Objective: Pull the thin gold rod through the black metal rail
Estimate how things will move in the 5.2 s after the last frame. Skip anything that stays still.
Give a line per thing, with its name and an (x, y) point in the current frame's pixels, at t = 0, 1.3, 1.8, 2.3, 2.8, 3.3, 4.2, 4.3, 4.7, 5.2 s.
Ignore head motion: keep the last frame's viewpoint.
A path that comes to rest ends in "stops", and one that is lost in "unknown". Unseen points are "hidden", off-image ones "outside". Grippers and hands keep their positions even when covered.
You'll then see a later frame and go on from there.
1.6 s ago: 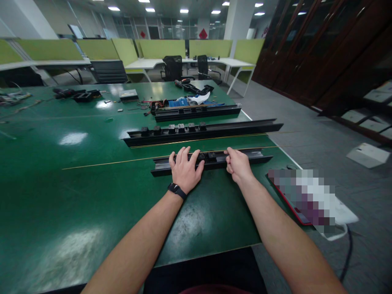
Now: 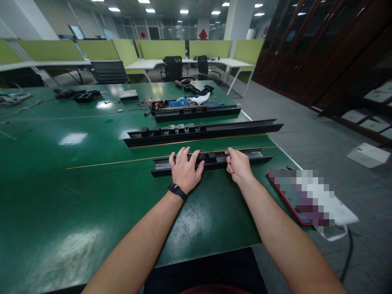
thin gold rod: (171, 156) (173, 156) (175, 155) (175, 155) (176, 155) (177, 155) (178, 155) (179, 155) stops

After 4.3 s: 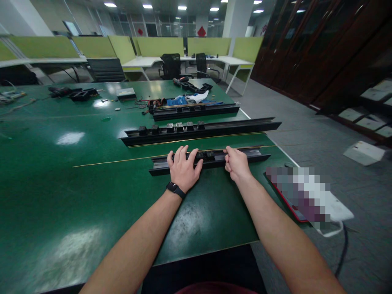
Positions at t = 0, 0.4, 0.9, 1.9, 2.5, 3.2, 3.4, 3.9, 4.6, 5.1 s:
thin gold rod: (178, 154) (179, 154) (180, 154) (182, 154) (184, 153) (184, 153) (184, 153) (186, 153) stops

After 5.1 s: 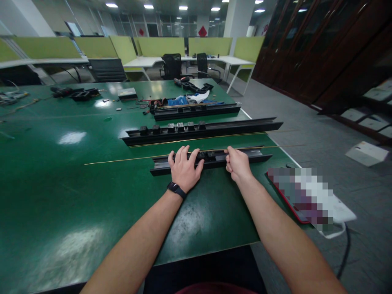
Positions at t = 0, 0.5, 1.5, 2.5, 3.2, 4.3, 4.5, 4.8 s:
thin gold rod: (189, 153) (189, 152) (192, 152) (193, 152) (195, 152) stops

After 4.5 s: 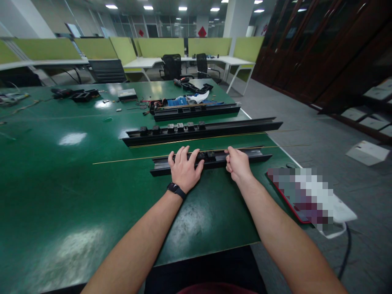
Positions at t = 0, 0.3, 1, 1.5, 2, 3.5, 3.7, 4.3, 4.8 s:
thin gold rod: (197, 152) (198, 152) (199, 152) (199, 152) (200, 152) (203, 151) stops

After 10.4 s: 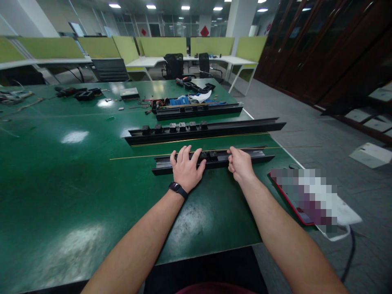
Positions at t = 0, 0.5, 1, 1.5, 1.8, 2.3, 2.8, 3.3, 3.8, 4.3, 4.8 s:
thin gold rod: (214, 150) (215, 150) (215, 150) (217, 150) (217, 150) (219, 150) (219, 149) (221, 150) (222, 150) stops

